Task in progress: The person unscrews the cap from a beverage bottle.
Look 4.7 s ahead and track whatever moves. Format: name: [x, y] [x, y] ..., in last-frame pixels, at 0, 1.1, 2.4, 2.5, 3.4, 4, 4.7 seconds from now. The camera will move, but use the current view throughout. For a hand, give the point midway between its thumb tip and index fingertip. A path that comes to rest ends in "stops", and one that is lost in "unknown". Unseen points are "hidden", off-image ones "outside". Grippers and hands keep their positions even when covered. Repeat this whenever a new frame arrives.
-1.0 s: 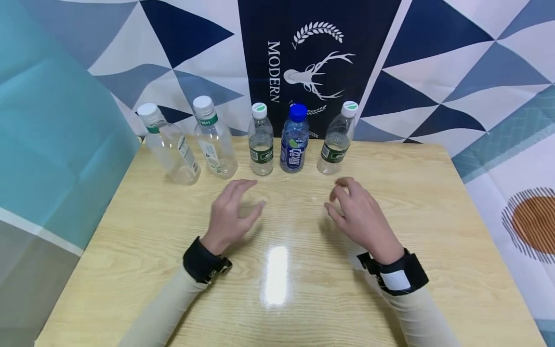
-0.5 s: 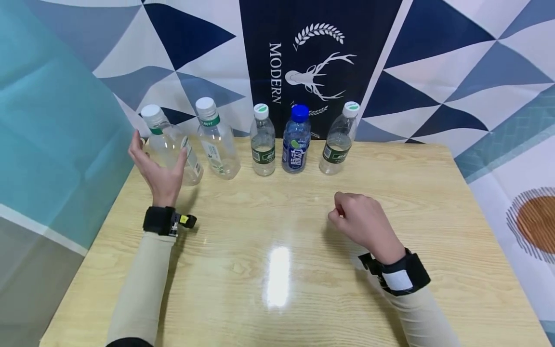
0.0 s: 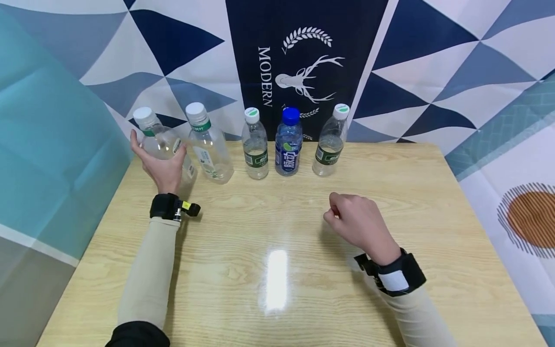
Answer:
large clear bottle with green neck band: [167, 151] [262, 185] [281, 203] [281, 204] [282, 206] [279, 205] [278, 204]
white bottle cap: [143, 116] [282, 161] hidden hidden [339, 199] [337, 191] [335, 189]
left hand: [170, 137] [276, 181] [309, 201] [312, 203] [312, 206] [308, 204] [307, 203]
right hand: [345, 214] [341, 207] [355, 199] [354, 199] [355, 195] [340, 189] [345, 187]

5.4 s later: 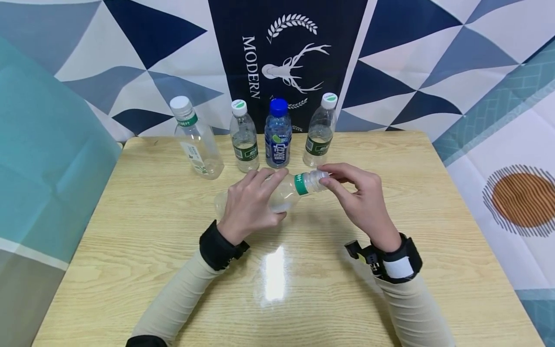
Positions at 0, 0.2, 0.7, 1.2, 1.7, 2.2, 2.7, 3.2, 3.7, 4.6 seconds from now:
large clear bottle with green neck band: [266, 195] [266, 195] [267, 195] [268, 195] [270, 197] [271, 195] [271, 196] [272, 196] [271, 191] [203, 190]
white bottle cap: [323, 178] [323, 177] [321, 178] [324, 180] [330, 185] [382, 193] [369, 199] [366, 202] hidden hidden
left hand: [295, 192] [295, 192] [295, 192] [296, 193] [298, 195] [297, 194] [297, 193] [298, 193] [293, 187] [213, 180]
right hand: [330, 174] [333, 173] [330, 177] [333, 174] [336, 186] [386, 195] [380, 206] [378, 209] [344, 179] [326, 184]

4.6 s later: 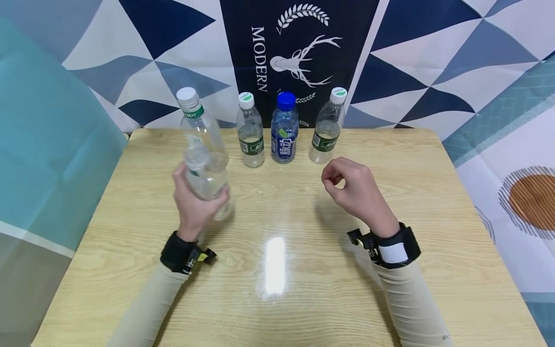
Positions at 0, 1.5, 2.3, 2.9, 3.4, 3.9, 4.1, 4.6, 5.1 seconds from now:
large clear bottle with green neck band: [208, 183] [163, 136] stops
large clear bottle with green neck band: [204, 132] [204, 132] [204, 132] [207, 131] [208, 132] [233, 160] [262, 170] [300, 182] [290, 186]
white bottle cap: [187, 96] [187, 96] [187, 96] [190, 92] [195, 93] [237, 125] [281, 140] [347, 169] [349, 171]
left hand: [218, 173] [167, 133] [211, 143] [215, 125] [215, 126] [240, 158] [268, 169] [308, 185] [309, 186]
right hand: [334, 180] [333, 183] [334, 184] [336, 184] [335, 184] [331, 183] [332, 177] [348, 173] [362, 177]

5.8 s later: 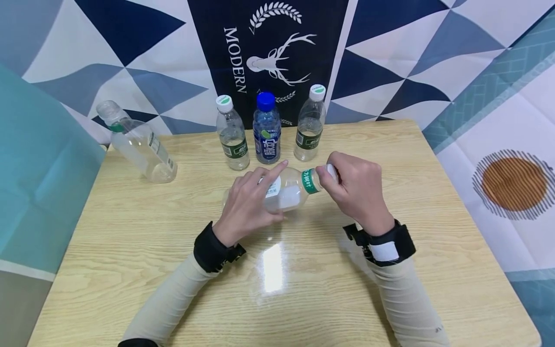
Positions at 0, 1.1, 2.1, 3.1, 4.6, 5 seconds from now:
white bottle cap: [331, 173] [321, 164] [321, 162] [324, 163] [371, 167] [385, 190]
right hand: [337, 173] [329, 163] [332, 162] [333, 164] [379, 167] [392, 191]

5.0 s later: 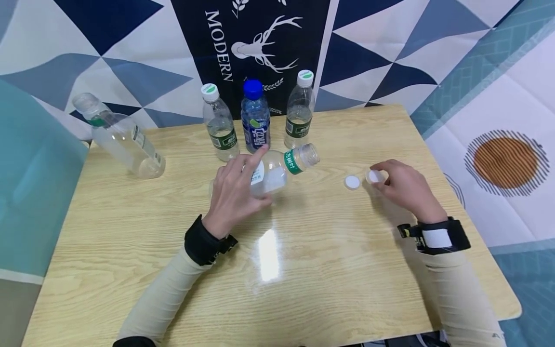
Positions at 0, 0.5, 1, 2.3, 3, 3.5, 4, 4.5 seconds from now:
large clear bottle with green neck band: [263, 174] [262, 173] [262, 172] [230, 162] [174, 135] [173, 126] stops
left hand: [278, 175] [278, 173] [275, 172] [242, 159] [184, 129] [184, 120] [183, 126] [203, 151]
right hand: [382, 176] [376, 183] [373, 173] [301, 164] stops

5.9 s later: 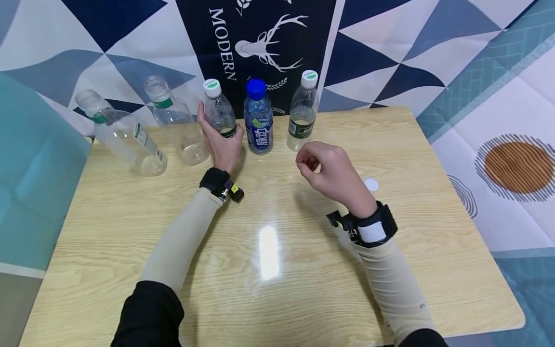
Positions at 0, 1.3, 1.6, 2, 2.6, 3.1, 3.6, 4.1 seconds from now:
small water bottle with dark green label: [221, 120] [265, 172] [269, 179] [265, 180] stops
left hand: [231, 114] [277, 169] [282, 174] stops
right hand: [309, 164] [302, 156] [313, 159] [324, 163] [321, 161] stops

